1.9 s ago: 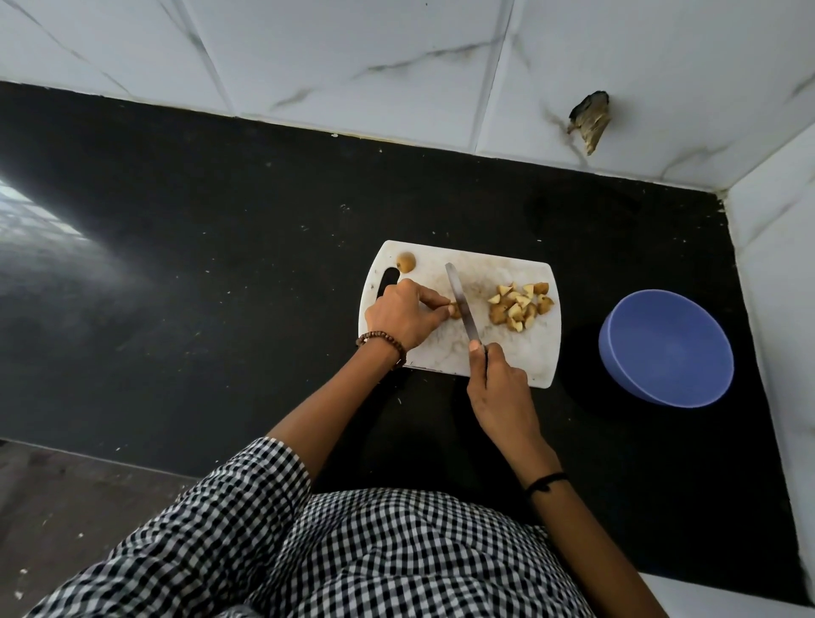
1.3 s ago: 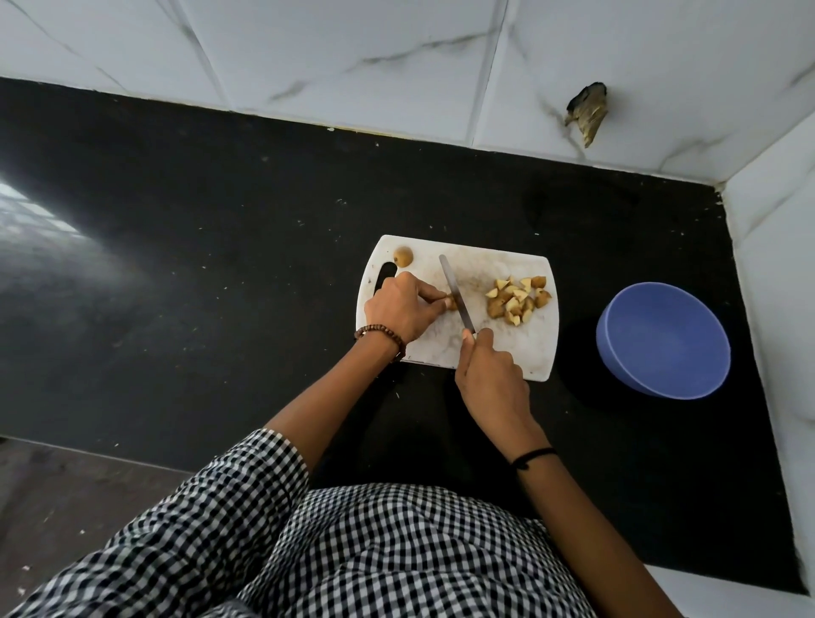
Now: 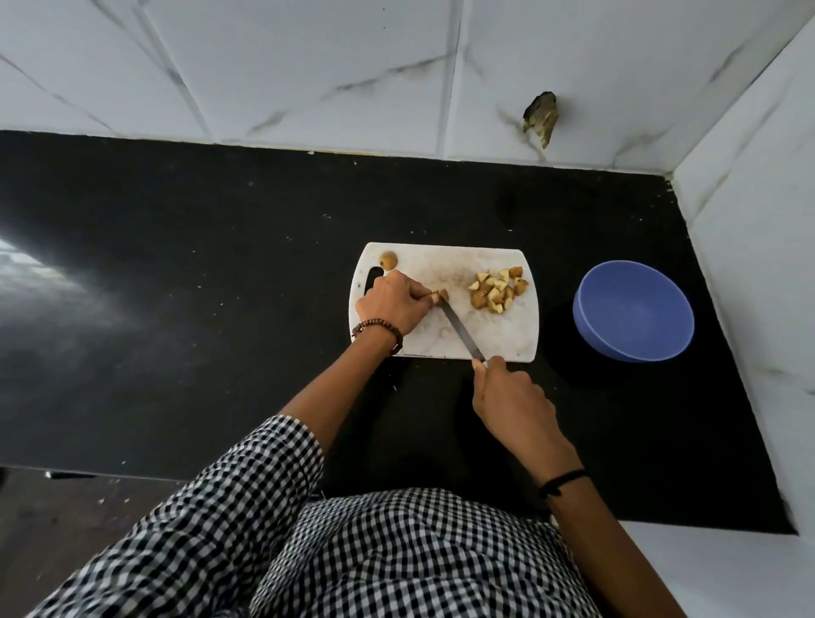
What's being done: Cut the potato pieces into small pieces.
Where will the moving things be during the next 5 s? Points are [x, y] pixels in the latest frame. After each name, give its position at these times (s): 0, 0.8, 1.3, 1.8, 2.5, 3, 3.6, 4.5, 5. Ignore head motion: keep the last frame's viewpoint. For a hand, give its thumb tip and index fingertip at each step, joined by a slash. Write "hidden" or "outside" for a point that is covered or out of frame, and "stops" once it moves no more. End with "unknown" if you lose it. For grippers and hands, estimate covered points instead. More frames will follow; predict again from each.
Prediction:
kitchen knife with black handle: [474, 349] [482, 325] [471, 302] [472, 302] [463, 306] [458, 303] [468, 321] [482, 337] [495, 312]
left hand: [439, 291]/[432, 296] [441, 288]/[432, 276] [419, 275]/[415, 271] [439, 291]/[447, 281] [441, 290]/[440, 288] [434, 293]/[433, 290] [439, 287]/[439, 286] [433, 302]/[438, 291] [438, 297]/[432, 290]
right hand: [477, 363]/[488, 375] [485, 335]/[489, 368] [474, 314]/[478, 348] [476, 314]/[478, 348] [465, 319]/[465, 346] [463, 313]/[464, 342] [474, 333]/[478, 365] [491, 348]/[489, 380] [499, 328]/[500, 356]

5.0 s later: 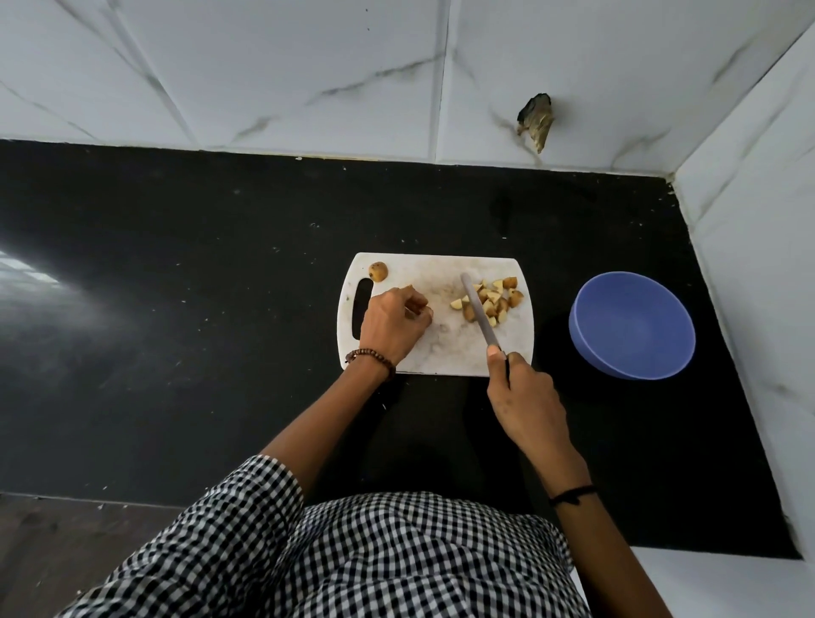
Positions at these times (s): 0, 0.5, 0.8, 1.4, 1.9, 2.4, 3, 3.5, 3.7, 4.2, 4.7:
kitchen knife with black handle: [486, 329] [449, 327] [448, 328] [443, 327] [451, 347] [464, 340] [470, 342] [467, 338] [475, 329] [453, 324] [445, 329]
small potato wedge: hidden [408, 289] [408, 289] [408, 289] [408, 289] [408, 289] [408, 289] [408, 289] [406, 291] [417, 310] [418, 311]
left hand: [429, 310]/[423, 304] [427, 316]/[424, 302] [428, 313]/[426, 301] [421, 316]/[425, 305] [424, 309]/[423, 302] [425, 310]/[422, 303] [424, 310]/[426, 298] [398, 298]/[394, 281] [409, 297]/[405, 281] [427, 310]/[418, 297] [420, 314]/[416, 303]
right hand: [491, 346]/[492, 374] [456, 343]/[458, 379] [453, 343]/[455, 378] [445, 342]/[451, 365] [458, 363]/[459, 386] [469, 357]/[470, 383] [472, 363]/[476, 384] [473, 358]/[478, 382] [479, 348]/[483, 375] [458, 342]/[459, 376] [451, 345]/[450, 376]

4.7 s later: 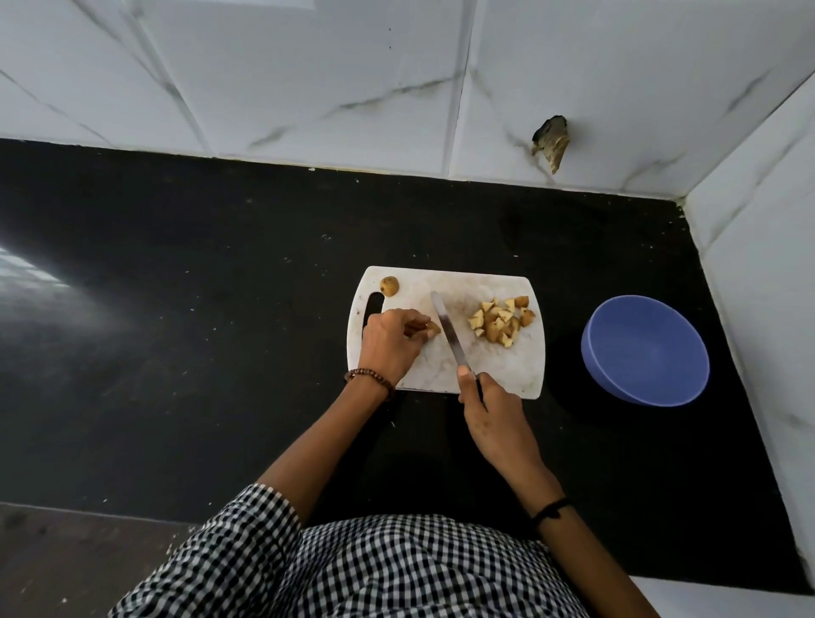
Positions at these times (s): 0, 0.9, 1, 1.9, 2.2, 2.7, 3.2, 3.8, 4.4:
kitchen knife with black handle: [457, 348] [447, 352] [446, 350] [461, 375] [481, 362] [462, 350] [453, 351] stops
left hand: [431, 331]/[428, 319] [422, 329]/[426, 324] [423, 328]/[427, 323] [426, 328]/[424, 317] [426, 331]/[431, 315] [432, 336]/[424, 325] [431, 350]/[421, 331] [432, 341]/[427, 327] [424, 336]/[427, 327]
right hand: [464, 365]/[461, 396] [451, 368]/[445, 399] [448, 365]/[444, 394] [474, 390]/[476, 424] [493, 377]/[492, 416] [468, 365]/[466, 401] [460, 366]/[457, 403] [454, 367]/[450, 405] [455, 367]/[449, 404]

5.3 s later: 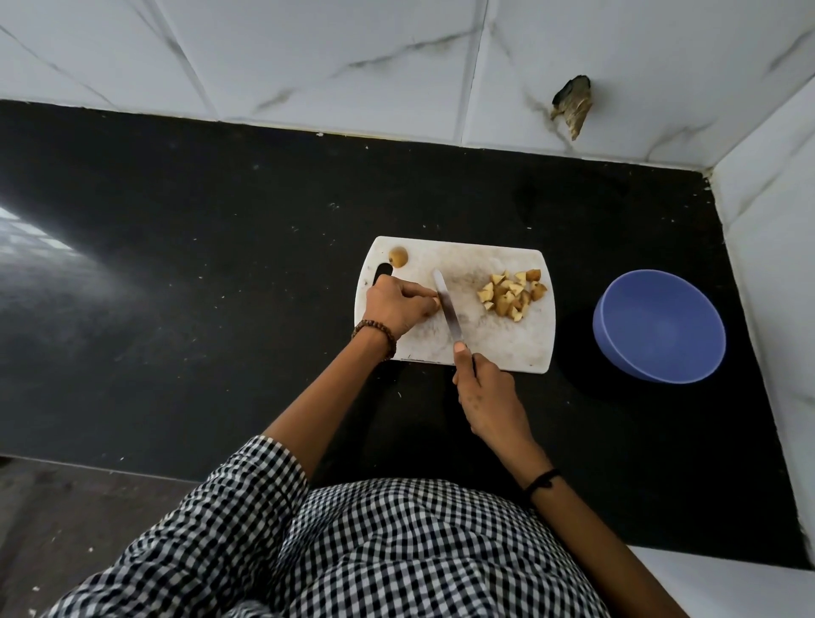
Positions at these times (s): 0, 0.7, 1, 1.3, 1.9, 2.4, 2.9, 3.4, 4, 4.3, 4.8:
kitchen knife with black handle: [455, 326] [448, 320] [449, 323] [458, 337] [471, 338] [483, 334] [460, 338] [497, 323] [477, 300] [478, 305] [468, 315]
small brown potato half: [399, 256] [399, 256] [399, 256] [399, 256] [399, 256] [399, 256] [399, 256] [399, 256] [400, 258] [434, 292] [442, 309]
small potato wedge: [437, 301] [438, 301] [437, 302] [438, 302] [440, 305] [447, 306] [466, 298] hidden hidden hidden hidden
left hand: [434, 303]/[437, 300] [433, 301]/[435, 299] [435, 302]/[435, 300] [435, 304]/[436, 301] [447, 315]/[440, 299] [448, 306]/[444, 295] [420, 309]/[420, 285] [404, 271]/[383, 241] [405, 261]/[395, 249] [436, 303]/[433, 282] [439, 318]/[434, 301]
right hand: [461, 342]/[453, 376] [446, 332]/[448, 357] [447, 336]/[453, 361] [462, 353]/[464, 379] [473, 356]/[472, 385] [483, 353]/[481, 383] [467, 357]/[470, 383] [500, 345]/[496, 376] [478, 318]/[478, 348] [481, 326]/[477, 356] [470, 334]/[467, 368]

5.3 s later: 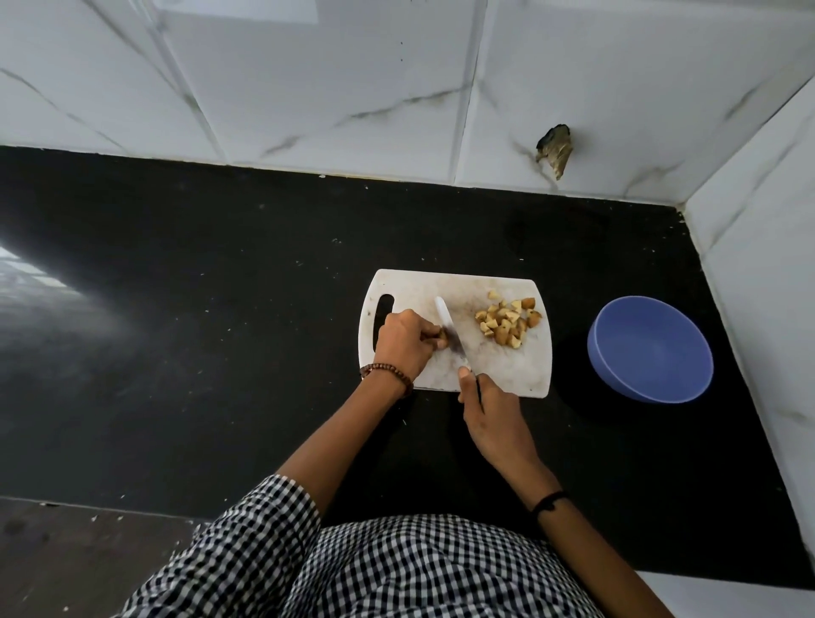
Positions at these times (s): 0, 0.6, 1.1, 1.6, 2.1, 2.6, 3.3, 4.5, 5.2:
kitchen knife with black handle: [458, 350] [458, 354] [455, 356] [477, 391] [500, 387] [492, 376] [483, 365] [476, 373] [473, 376]
left hand: [440, 340]/[440, 333] [436, 340]/[436, 333] [437, 342]/[437, 333] [442, 344]/[436, 334] [430, 342]/[447, 324] [439, 342]/[438, 331] [450, 354]/[446, 344] [453, 349]/[448, 341] [444, 344]/[440, 338]
right hand: [462, 368]/[460, 399] [456, 371]/[467, 383] [455, 373]/[467, 383] [481, 413]/[495, 425] [507, 405]/[511, 430] [499, 392]/[497, 417] [488, 383]/[487, 415] [482, 391]/[477, 416] [469, 393]/[474, 417]

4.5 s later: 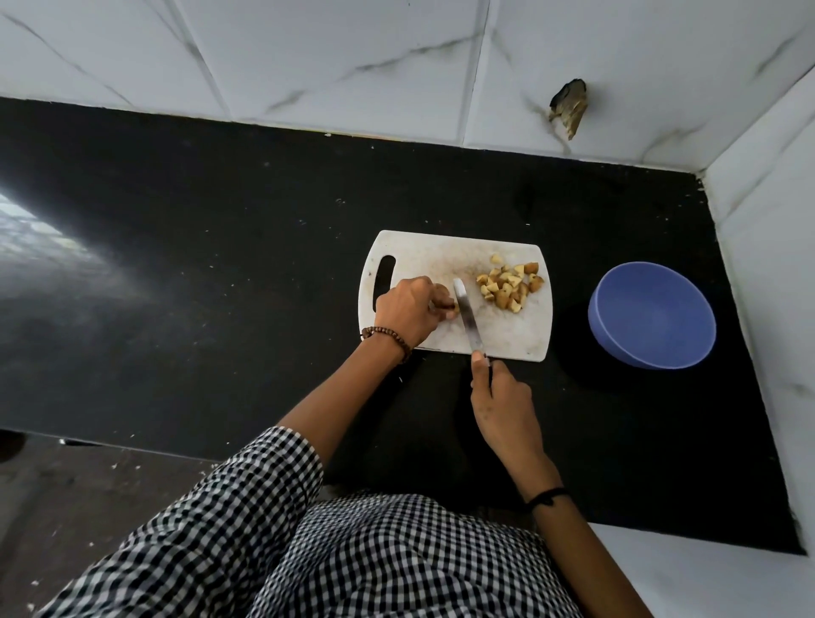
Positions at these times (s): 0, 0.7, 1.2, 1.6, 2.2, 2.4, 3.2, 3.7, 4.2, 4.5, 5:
kitchen knife with black handle: [472, 334] [470, 336] [465, 332] [476, 363] [490, 350] [477, 345] [469, 341] [480, 363] [492, 356] [485, 352] [500, 339]
left hand: [452, 310]/[448, 303] [443, 305]/[439, 299] [438, 305]/[435, 303] [444, 309]/[447, 302] [459, 317]/[459, 310] [459, 315]/[456, 311] [457, 313]/[454, 308] [454, 314]/[455, 307] [456, 313]/[457, 308] [445, 318]/[451, 295] [433, 298]/[422, 272]
right hand: [477, 351]/[473, 376] [464, 352]/[469, 377] [462, 347]/[472, 368] [474, 383]/[485, 401] [485, 367]/[488, 397] [473, 360]/[477, 389] [468, 358]/[481, 376] [481, 382]/[494, 399] [488, 374]/[499, 394] [483, 373]/[492, 397] [500, 363]/[509, 384]

